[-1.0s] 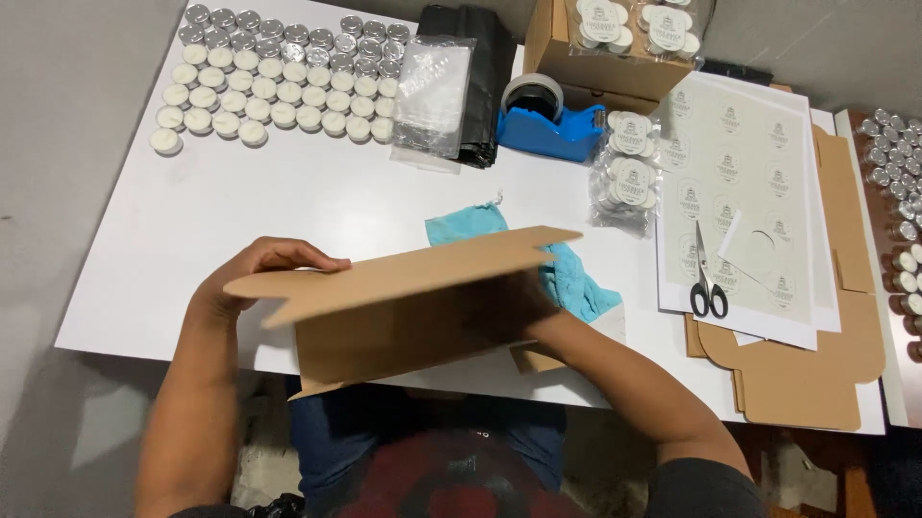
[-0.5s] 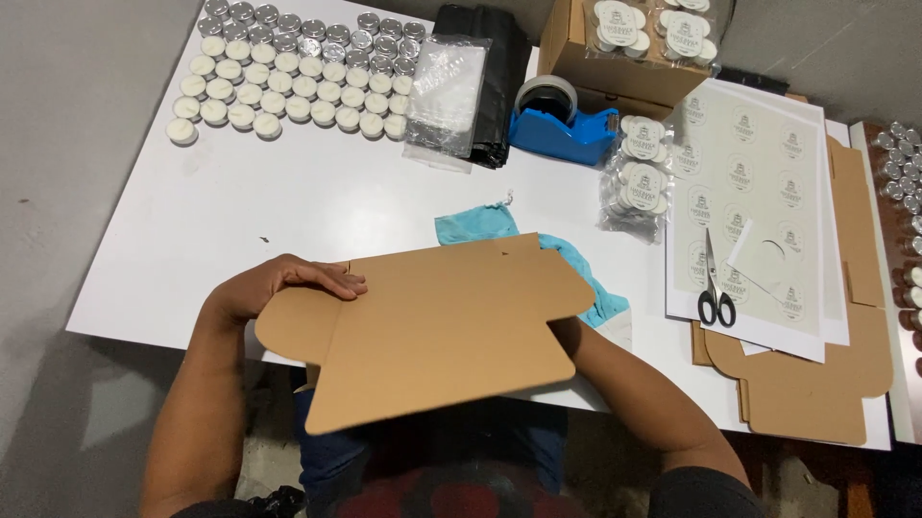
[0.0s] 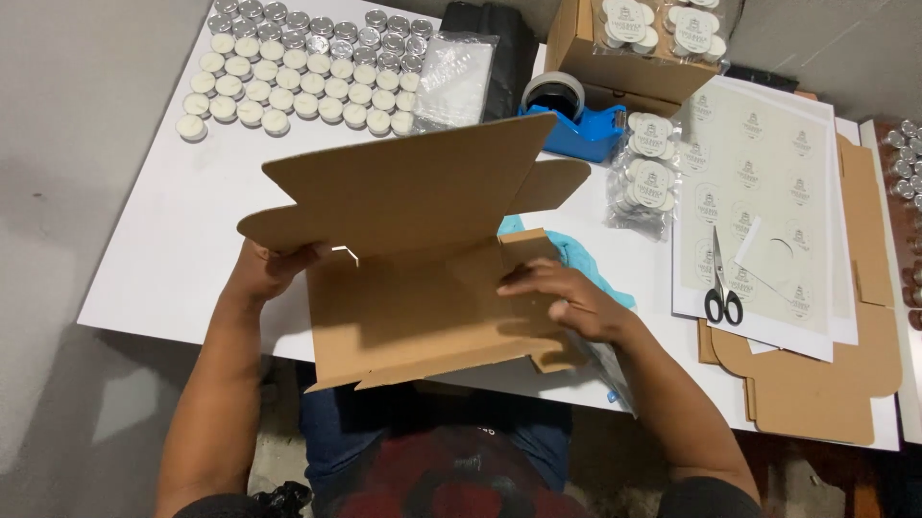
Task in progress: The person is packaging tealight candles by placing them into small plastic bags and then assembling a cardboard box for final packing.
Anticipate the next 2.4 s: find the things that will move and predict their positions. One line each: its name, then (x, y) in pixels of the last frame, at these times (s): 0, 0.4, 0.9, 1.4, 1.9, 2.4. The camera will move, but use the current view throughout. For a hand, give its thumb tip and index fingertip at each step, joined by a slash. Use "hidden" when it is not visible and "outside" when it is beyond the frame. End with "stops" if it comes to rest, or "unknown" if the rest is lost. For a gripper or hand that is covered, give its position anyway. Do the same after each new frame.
brown cardboard box blank: (421, 266) (423, 267) (432, 282) (441, 312) stops
left hand: (329, 250)/(328, 236) (312, 253)/(309, 237) (314, 240)/(308, 226) (350, 387)/(379, 287) (396, 271)/(381, 214) (388, 271)/(380, 213)
right hand: (557, 306)/(500, 290) (569, 246)/(593, 215) (528, 190)/(533, 184) (515, 267)/(492, 262) (508, 288)/(481, 275) (533, 281)/(488, 268)

